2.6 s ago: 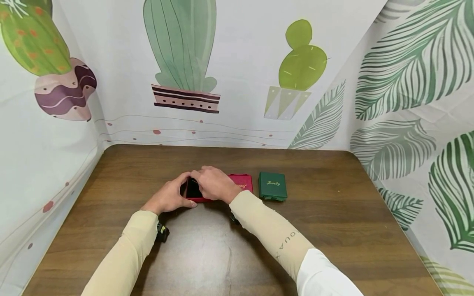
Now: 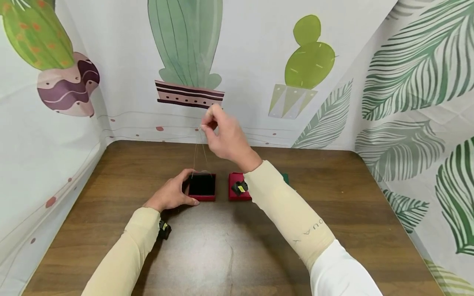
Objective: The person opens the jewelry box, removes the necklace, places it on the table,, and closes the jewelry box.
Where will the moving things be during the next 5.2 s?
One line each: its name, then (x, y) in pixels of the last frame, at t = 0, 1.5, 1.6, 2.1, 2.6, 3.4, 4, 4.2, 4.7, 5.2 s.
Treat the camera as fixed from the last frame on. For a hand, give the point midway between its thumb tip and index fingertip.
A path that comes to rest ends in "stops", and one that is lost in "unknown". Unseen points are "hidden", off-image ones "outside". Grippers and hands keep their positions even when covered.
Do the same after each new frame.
thin chain necklace with pendant: (200, 155) (206, 153) (206, 154) (202, 162) (199, 160) (201, 181) (203, 186) stops
right hand: (203, 127) (212, 127) (212, 128) (205, 140) (204, 140) (206, 165) (212, 171) (212, 170) (216, 175) (216, 173)

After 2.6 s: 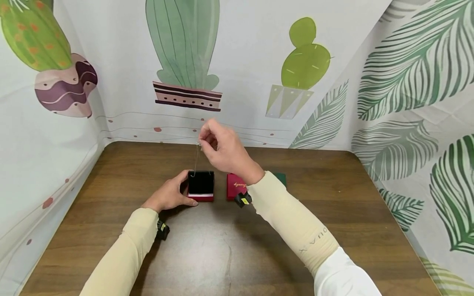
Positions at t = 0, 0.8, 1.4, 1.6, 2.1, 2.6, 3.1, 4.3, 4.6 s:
thin chain necklace with pendant: (197, 160) (199, 181) (201, 187) (202, 187) (202, 187) (202, 188) (202, 183) (217, 164) (216, 161)
black foam insert: (201, 183) (201, 182) (201, 182) (201, 182) (201, 183) (200, 182) (200, 178) (205, 193) (205, 193)
left hand: (198, 188) (198, 189) (198, 189) (198, 189) (197, 190) (196, 189) (190, 181) (197, 199) (197, 200)
right hand: (202, 140) (204, 165) (209, 171) (210, 170) (214, 175) (214, 173) (214, 170) (223, 136) (225, 130)

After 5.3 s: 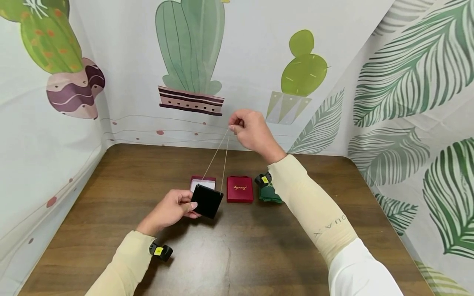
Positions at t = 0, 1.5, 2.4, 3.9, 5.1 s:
thin chain necklace with pendant: (220, 160) (228, 149) (219, 170) (219, 183) (219, 183)
black foam insert: (207, 201) (196, 190) (191, 189) (207, 186) (207, 186)
left hand: (198, 209) (191, 195) (187, 195) (201, 195) (196, 187)
right hand: (232, 127) (229, 121) (225, 181) (212, 187) (210, 189)

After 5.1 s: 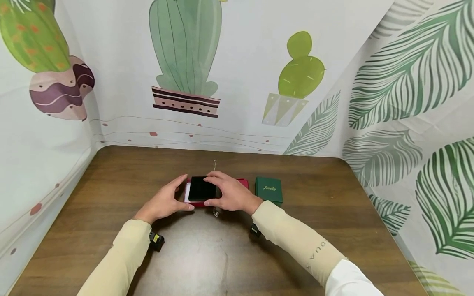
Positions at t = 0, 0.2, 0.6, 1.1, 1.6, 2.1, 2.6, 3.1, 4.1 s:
right hand: (206, 192) (203, 193) (202, 195) (199, 197) (198, 199) (199, 195) (199, 197) (200, 196) (203, 192)

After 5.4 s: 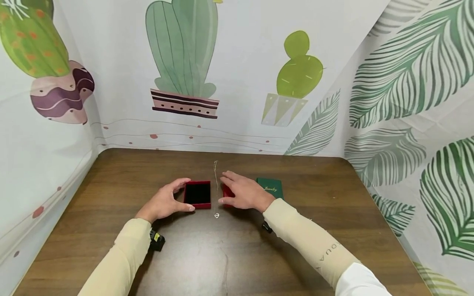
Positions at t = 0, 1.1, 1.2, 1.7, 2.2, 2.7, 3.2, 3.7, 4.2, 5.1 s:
red jewelry box lid: (230, 192) (234, 194) (234, 194) (231, 193) (226, 192) (221, 192) (213, 192) (203, 193) (196, 194) (194, 194)
right hand: (222, 191) (238, 195) (238, 194) (235, 193) (229, 193) (224, 194) (217, 195) (208, 197) (201, 197) (196, 198)

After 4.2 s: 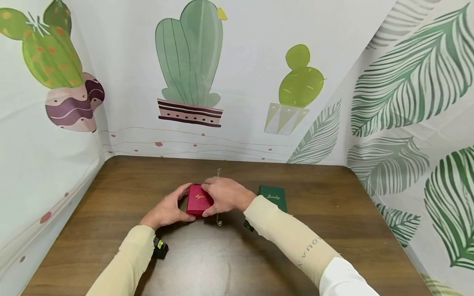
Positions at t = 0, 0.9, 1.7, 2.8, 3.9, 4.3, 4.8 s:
red jewelry box base: (199, 210) (197, 210) (197, 211) (200, 214) (206, 219) (212, 221) (212, 221)
left hand: (196, 202) (194, 201) (196, 202) (198, 204) (198, 203) (207, 196) (225, 198)
right hand: (204, 204) (200, 205) (200, 208) (200, 208) (207, 208) (215, 207) (230, 205)

